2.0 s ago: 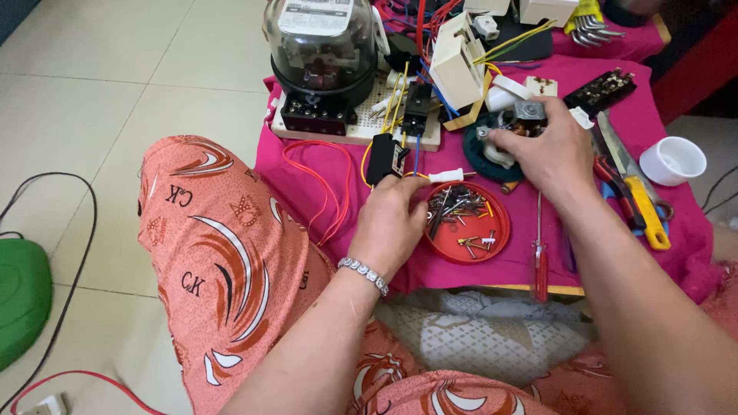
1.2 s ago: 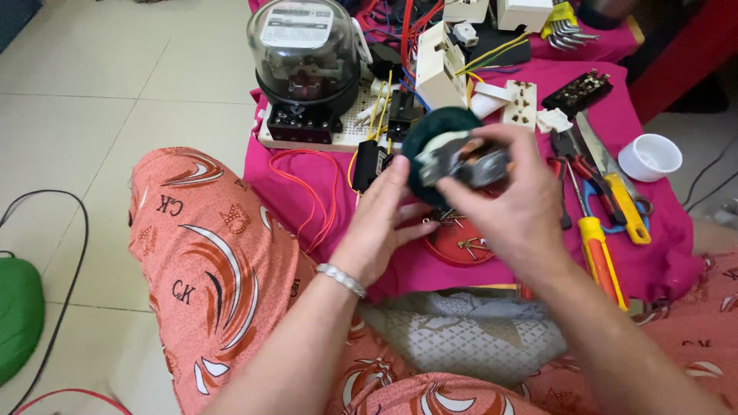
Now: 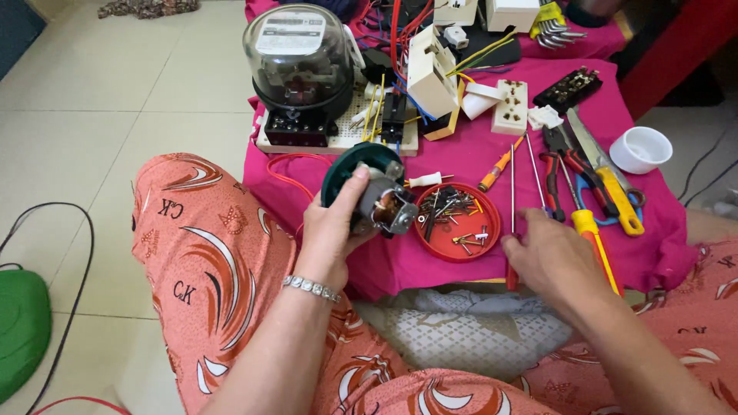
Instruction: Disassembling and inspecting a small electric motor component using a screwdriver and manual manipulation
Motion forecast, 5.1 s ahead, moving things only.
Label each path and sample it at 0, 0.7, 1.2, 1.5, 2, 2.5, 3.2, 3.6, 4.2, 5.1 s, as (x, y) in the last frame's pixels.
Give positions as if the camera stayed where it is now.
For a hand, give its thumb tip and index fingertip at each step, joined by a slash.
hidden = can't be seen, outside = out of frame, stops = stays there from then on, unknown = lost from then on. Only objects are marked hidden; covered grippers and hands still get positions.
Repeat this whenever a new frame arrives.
small electric motor with green round base: (371, 193) (394, 208) stops
long screwdriver with red handle: (512, 221) (532, 266) (508, 270) (508, 267) (512, 285) (509, 269) (512, 272) (510, 272) (508, 264) (513, 279)
left hand: (360, 174)/(367, 182) (393, 191)/(379, 193) (386, 182)/(381, 190) (385, 183)/(380, 189) (398, 187)/(387, 181) (390, 185)/(383, 193) (392, 182)/(386, 189) (391, 188)/(384, 191) (389, 187)/(382, 191) (394, 188)/(387, 195)
right hand: (512, 240)/(528, 218) (552, 289)/(530, 253) (528, 296)/(503, 265) (529, 295)/(508, 265) (537, 301)/(488, 280) (528, 311)/(512, 259) (521, 316)/(505, 253) (526, 313)/(503, 256) (529, 314)/(504, 249) (522, 317)/(500, 260)

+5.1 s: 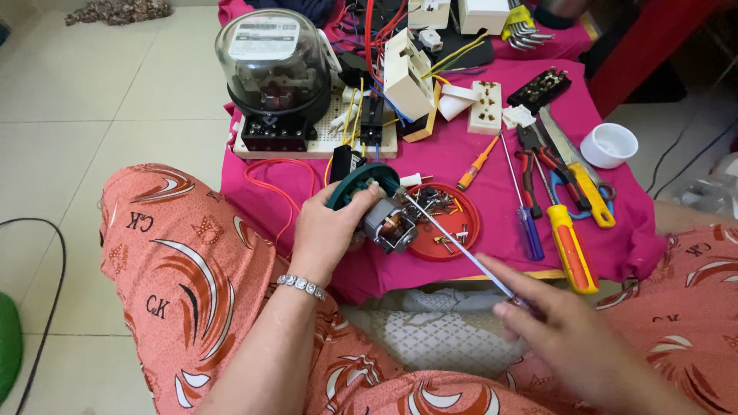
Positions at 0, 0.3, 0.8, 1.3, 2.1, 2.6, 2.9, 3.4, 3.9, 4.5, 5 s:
long screwdriver with red handle: (492, 278) (499, 281) (506, 280) (503, 280) (507, 262) (508, 261) (514, 259) (513, 262) (508, 269) (507, 261) (503, 261)
right hand: (502, 315)/(480, 260) (541, 289)/(526, 312) (537, 278)/(523, 309) (533, 281)/(488, 277) (525, 297)/(508, 259) (533, 284)/(512, 262) (529, 285)/(516, 258) (530, 291)/(512, 263) (515, 301)/(502, 297) (514, 276)/(514, 286) (504, 271)/(503, 270)

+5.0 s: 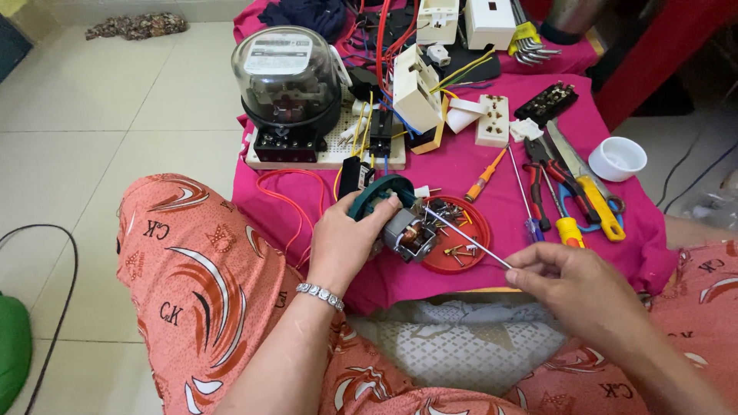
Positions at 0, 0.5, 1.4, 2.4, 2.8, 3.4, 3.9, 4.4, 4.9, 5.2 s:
long screwdriver with red handle: (512, 270) (508, 277) (508, 277) (507, 274) (508, 275) (511, 265) (513, 265) (515, 276) (520, 264) (531, 262)
right hand: (513, 280)/(511, 280) (501, 279)/(496, 284) (488, 274)/(492, 275) (483, 254)/(474, 267) (477, 263)/(481, 255) (475, 249)/(472, 243) (471, 244)/(464, 244) (456, 208)/(448, 227) (468, 207)/(464, 222) (477, 220)/(474, 222)

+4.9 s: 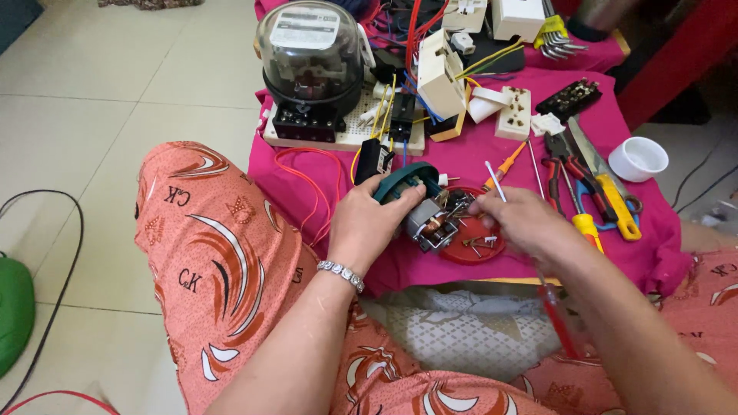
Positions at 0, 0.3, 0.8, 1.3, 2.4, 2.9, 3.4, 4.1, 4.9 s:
long screwdriver with red handle: (532, 259) (542, 259) (559, 257) (559, 261) (534, 229) (555, 257) (536, 234) (536, 234) (530, 233)
left hand: (418, 193)/(396, 186) (415, 194)/(397, 190) (409, 193)/(397, 196) (406, 187)/(399, 201) (412, 190)/(397, 192) (408, 190)/(397, 198) (414, 192)/(397, 190) stops
right hand: (482, 200)/(477, 214) (490, 214)/(487, 216) (509, 219)/(506, 225) (507, 227)/(500, 237) (479, 212)/(473, 203) (491, 231)/(491, 231) (483, 215)/(476, 202) (487, 211)/(484, 207) (477, 209)/(480, 204)

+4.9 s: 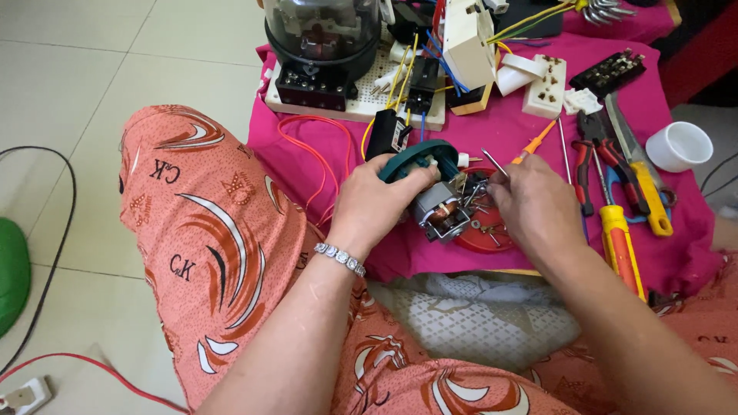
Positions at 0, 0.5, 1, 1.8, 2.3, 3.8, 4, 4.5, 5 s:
long screwdriver with red handle: (551, 221) (550, 218) (548, 213) (539, 214) (546, 216) (578, 222) (588, 220) (567, 229) (608, 243)
right hand: (495, 193)/(499, 187) (491, 191)/(491, 188) (484, 191)/(488, 190) (480, 190)/(485, 193) (487, 194)/(489, 193) (520, 203)/(503, 195) (538, 204)/(528, 213) (516, 214)/(490, 213) (538, 193)/(539, 211)

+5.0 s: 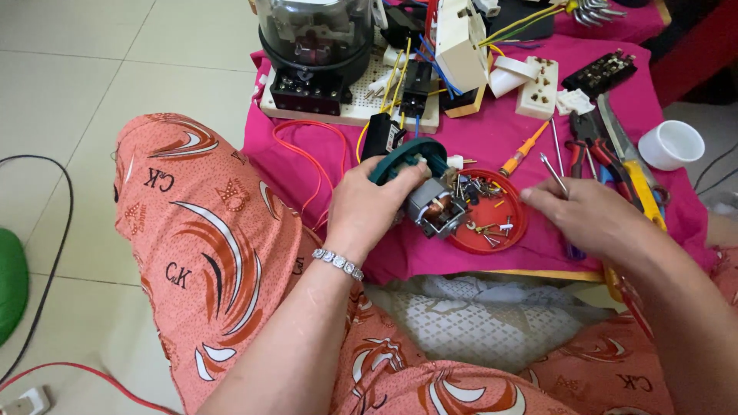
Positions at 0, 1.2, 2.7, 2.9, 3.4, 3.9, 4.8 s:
small electric motor with green round base: (422, 189) (375, 143) (386, 155) (383, 150) (382, 152) (382, 148) (374, 145)
long screwdriver with red handle: (600, 244) (562, 150) (488, 185) (514, 243) (506, 245) (509, 251) (500, 251)
left hand: (419, 170)/(401, 176) (347, 151)/(376, 137) (375, 147)/(370, 137) (370, 144)/(371, 134) (368, 145)/(375, 137) (361, 139)/(370, 135) (366, 137)/(357, 125)
right hand: (530, 196)/(532, 214) (560, 164)/(546, 157) (488, 241)/(461, 175) (518, 294)/(507, 241) (517, 284)/(498, 236) (532, 271)/(493, 242) (514, 275)/(484, 235)

